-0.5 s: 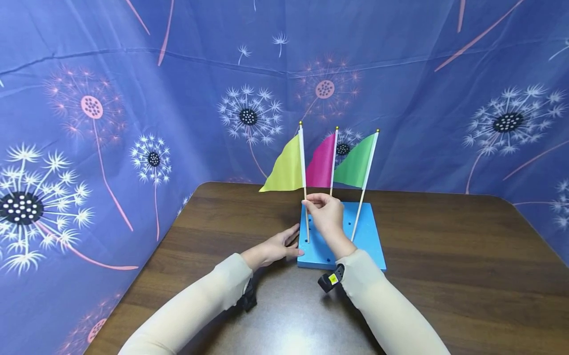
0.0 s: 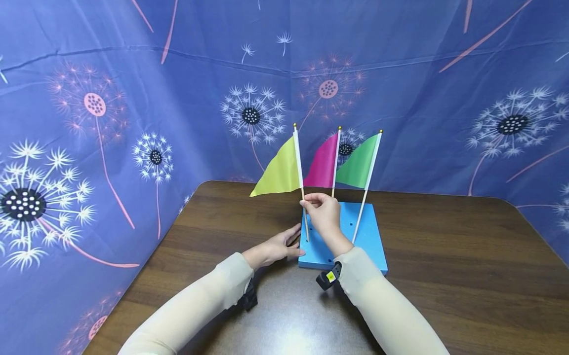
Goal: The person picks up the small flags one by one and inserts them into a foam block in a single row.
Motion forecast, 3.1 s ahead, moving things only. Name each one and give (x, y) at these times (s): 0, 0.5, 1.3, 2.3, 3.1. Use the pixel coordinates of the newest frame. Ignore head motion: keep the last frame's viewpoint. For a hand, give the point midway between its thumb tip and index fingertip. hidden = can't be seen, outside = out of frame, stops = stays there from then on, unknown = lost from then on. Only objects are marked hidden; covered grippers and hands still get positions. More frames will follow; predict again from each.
right hand: (308, 200) (307, 203) (308, 203) (319, 207) (345, 209)

